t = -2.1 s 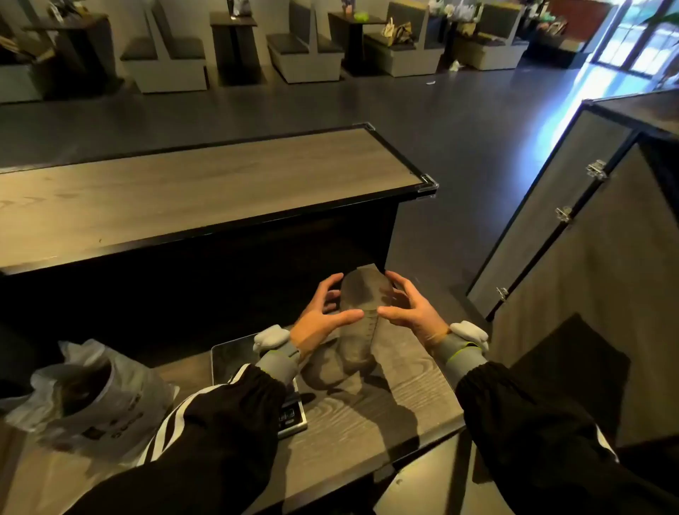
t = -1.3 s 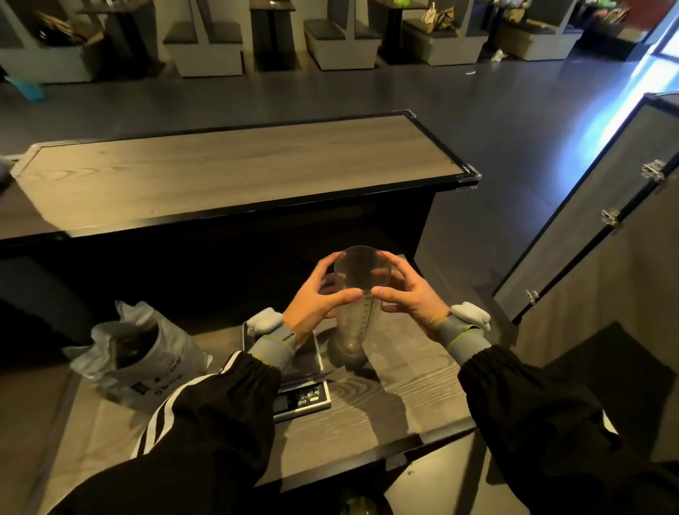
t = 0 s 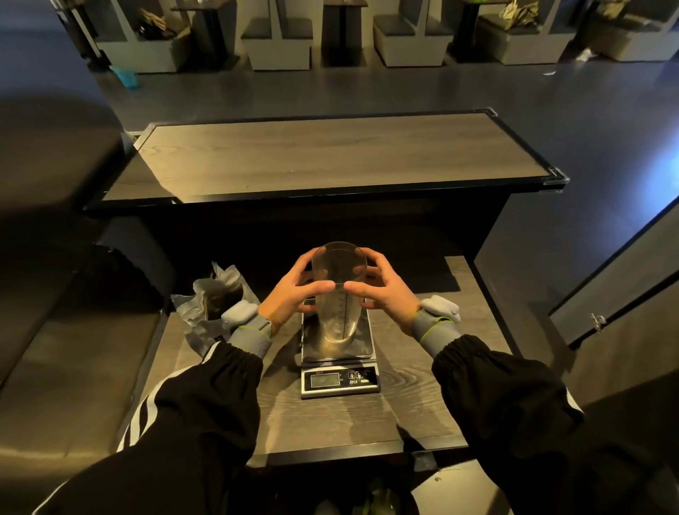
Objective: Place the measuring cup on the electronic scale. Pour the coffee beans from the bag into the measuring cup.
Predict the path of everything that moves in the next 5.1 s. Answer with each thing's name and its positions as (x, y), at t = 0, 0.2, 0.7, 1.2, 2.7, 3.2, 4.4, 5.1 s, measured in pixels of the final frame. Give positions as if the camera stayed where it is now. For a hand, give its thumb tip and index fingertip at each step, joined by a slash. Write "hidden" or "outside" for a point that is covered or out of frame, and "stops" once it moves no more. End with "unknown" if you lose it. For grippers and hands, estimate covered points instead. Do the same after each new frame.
silver coffee bean bag: (215, 310) (215, 310) (215, 310) (215, 310) (205, 336) (213, 328) (269, 257) (260, 241)
left hand: (337, 284)/(327, 246) (334, 284)/(323, 246) (323, 274)/(311, 232) (232, 258)/(226, 218) (164, 315)/(197, 311) (184, 315)/(203, 313) (233, 270)/(226, 254) (223, 248)/(197, 226)
right hand: (343, 285)/(355, 249) (340, 284)/(352, 248) (341, 271)/(357, 236) (278, 239)/(289, 203) (179, 298)/(212, 273) (203, 274)/(211, 279) (307, 203)/(298, 206) (321, 208)/(310, 206)

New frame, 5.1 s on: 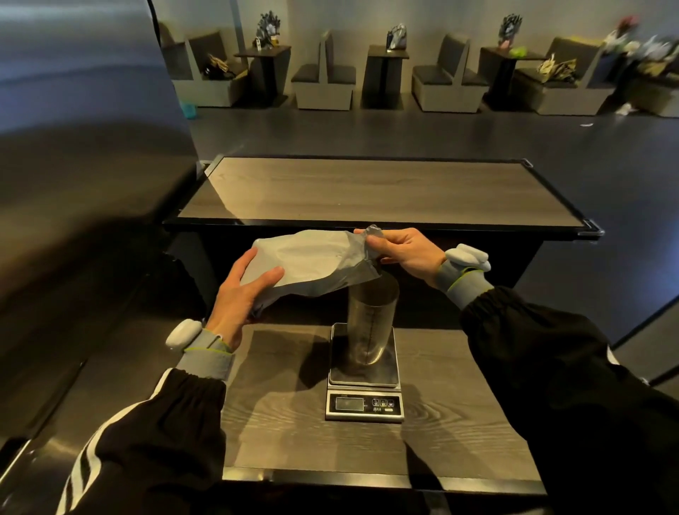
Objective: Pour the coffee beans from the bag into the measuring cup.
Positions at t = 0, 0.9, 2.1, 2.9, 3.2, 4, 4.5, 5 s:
silver coffee bean bag: (310, 263) (306, 249) (320, 236) (326, 229) (326, 228) (329, 224) stops
left hand: (279, 267)/(257, 245) (284, 252)/(257, 213) (273, 218)/(280, 197) (281, 203)/(286, 183) (282, 202)/(287, 183) (287, 196)/(293, 175) (290, 195)/(295, 172) (293, 192)/(300, 166)
right hand: (367, 239)/(356, 236) (368, 255)/(356, 247) (378, 260)/(366, 251) (381, 261)/(368, 253) (382, 260)/(369, 252) stops

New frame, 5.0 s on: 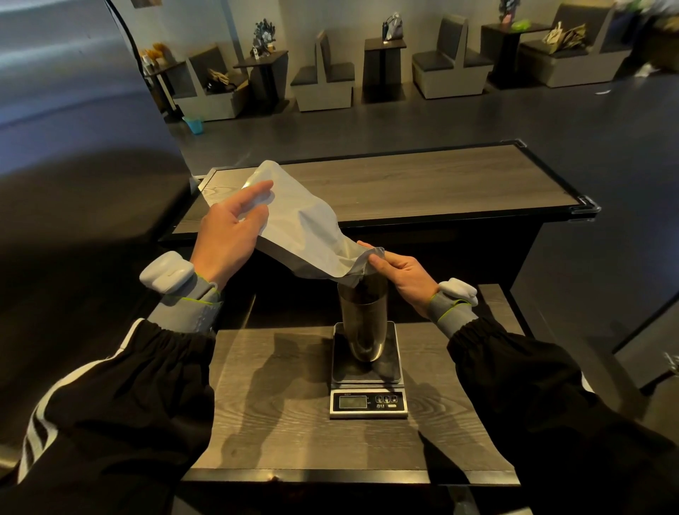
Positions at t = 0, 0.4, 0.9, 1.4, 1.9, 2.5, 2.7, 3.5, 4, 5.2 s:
silver coffee bean bag: (300, 225) (301, 224) (302, 225) (303, 224) (302, 224) (303, 222) (304, 222) (296, 244) (293, 263) (277, 308)
left hand: (263, 201)/(270, 175) (263, 197)/(271, 173) (265, 201)/(275, 179) (266, 199)/(275, 178) (265, 197)/(276, 176) (266, 198)/(279, 176) (267, 197)/(280, 175) (253, 233)/(264, 212) (239, 262)/(246, 247) (243, 296)/(247, 291)
right hand: (370, 259)/(358, 249) (369, 259)/(357, 248) (370, 261)/(359, 252) (369, 261)/(358, 252) (369, 260)/(357, 252) (372, 260)/(360, 252) (371, 260)/(360, 251) (370, 262)/(357, 254) (357, 251)/(344, 244) (286, 252)/(285, 251)

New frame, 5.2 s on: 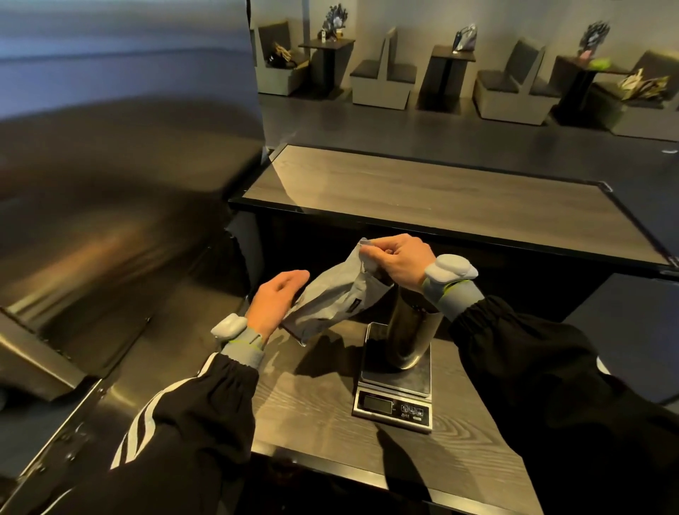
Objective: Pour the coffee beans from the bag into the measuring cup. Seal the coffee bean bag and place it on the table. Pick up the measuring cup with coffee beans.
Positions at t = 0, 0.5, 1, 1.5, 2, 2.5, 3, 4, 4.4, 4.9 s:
silver coffee bean bag: (336, 295) (326, 320) (299, 330) (298, 330) (293, 332) (306, 327) (310, 325) (310, 328) (308, 320) (308, 320)
left hand: (306, 275)/(308, 271) (327, 307)/(327, 301) (289, 316)/(291, 308) (280, 325)/(285, 301) (288, 310)/(279, 301) (299, 305)/(296, 295) (303, 302)/(301, 290) (303, 293)/(282, 264) (391, 284)/(375, 236) (434, 318)/(414, 268)
right hand: (362, 242)/(357, 241) (324, 267)/(328, 266) (306, 313)/(331, 272) (301, 331)/(315, 298) (299, 312)/(306, 307) (309, 307)/(312, 300) (317, 300)/(320, 305) (322, 305)/(335, 277) (396, 280)/(417, 249) (434, 315)/(461, 277)

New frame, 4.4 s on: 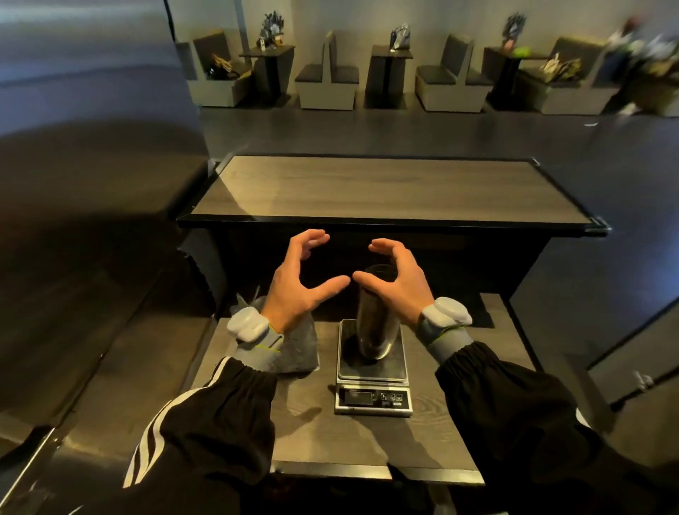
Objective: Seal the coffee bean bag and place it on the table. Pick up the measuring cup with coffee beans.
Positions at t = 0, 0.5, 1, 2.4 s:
clear plastic measuring cup: (378, 316) (378, 316) (382, 308) (501, 337)
left hand: (347, 279)/(326, 234) (395, 304)/(371, 260) (382, 306)/(370, 272) (514, 342)/(495, 302)
right hand: (353, 274)/(370, 241) (395, 301)/(417, 262) (381, 306)/(399, 267) (511, 340)/(520, 301)

